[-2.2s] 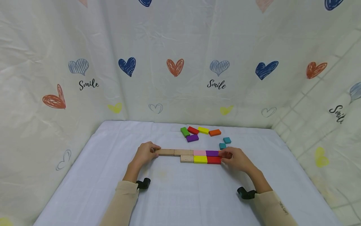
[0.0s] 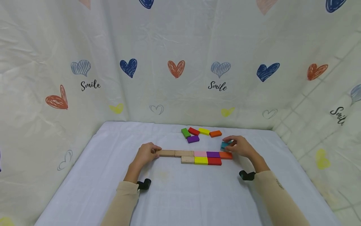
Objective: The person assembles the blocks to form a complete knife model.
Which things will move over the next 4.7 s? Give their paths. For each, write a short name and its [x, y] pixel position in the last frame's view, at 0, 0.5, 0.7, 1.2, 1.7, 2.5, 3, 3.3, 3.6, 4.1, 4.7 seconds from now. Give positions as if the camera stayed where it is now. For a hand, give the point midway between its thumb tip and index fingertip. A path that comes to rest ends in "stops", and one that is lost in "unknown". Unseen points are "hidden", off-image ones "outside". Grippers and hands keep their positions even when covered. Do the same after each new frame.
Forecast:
small teal square block: [225, 146] [229, 152] [229, 157] [226, 162] stops
right hand: [229, 145] [233, 153] [232, 157] [229, 162] [231, 163] [230, 155] [210, 142] [203, 140] [200, 140] [201, 143] [203, 144]

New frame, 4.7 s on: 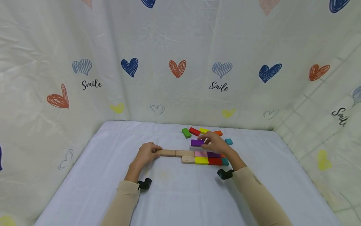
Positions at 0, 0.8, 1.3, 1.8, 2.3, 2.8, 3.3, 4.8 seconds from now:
purple rectangular block: [197, 143] [196, 163] [191, 166] stops
right hand: [204, 144] [203, 164] [198, 167] [196, 167] [197, 167] [196, 167] [206, 154] [223, 135]

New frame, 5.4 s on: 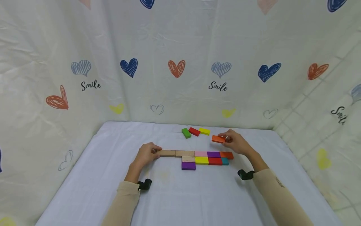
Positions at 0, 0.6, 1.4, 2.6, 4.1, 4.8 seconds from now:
orange rectangular block: [218, 139] [218, 156] [208, 167] [203, 166] stops
right hand: [225, 141] [224, 157] [214, 167] [212, 168] [211, 133] [211, 132]

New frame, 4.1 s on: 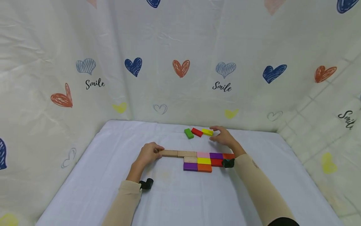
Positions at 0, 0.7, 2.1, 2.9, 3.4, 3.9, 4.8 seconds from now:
yellow rectangular block: [208, 132] [207, 132] [222, 150] [222, 169] stops
right hand: [214, 134] [214, 133] [228, 152] [230, 170] [228, 170] [228, 170] [219, 137]

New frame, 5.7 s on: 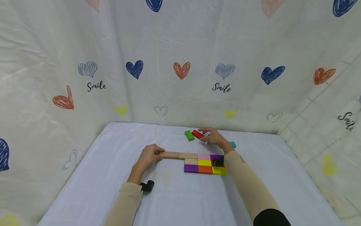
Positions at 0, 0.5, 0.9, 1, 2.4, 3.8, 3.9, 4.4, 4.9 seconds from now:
red rectangular block: [197, 134] [198, 134] [202, 134] [203, 135] [197, 174] [192, 176] stops
right hand: [204, 135] [204, 135] [207, 136] [208, 136] [203, 175] [198, 161] [198, 153] [194, 136] [194, 136]

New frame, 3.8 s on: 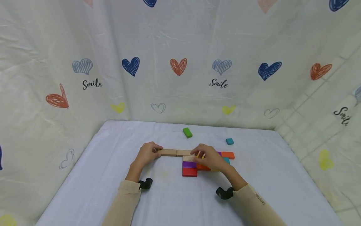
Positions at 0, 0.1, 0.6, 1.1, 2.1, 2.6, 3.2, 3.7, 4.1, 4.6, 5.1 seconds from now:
green rectangular block: [187, 132] [187, 132] [187, 132] [187, 133] [191, 134] [201, 138] [211, 150] [213, 161] [210, 171] [207, 173] [205, 174]
right hand: [196, 158] [196, 150] [192, 133] [192, 133] [197, 135] [207, 140] [217, 153] [219, 163] [215, 173] [212, 175] [211, 175]

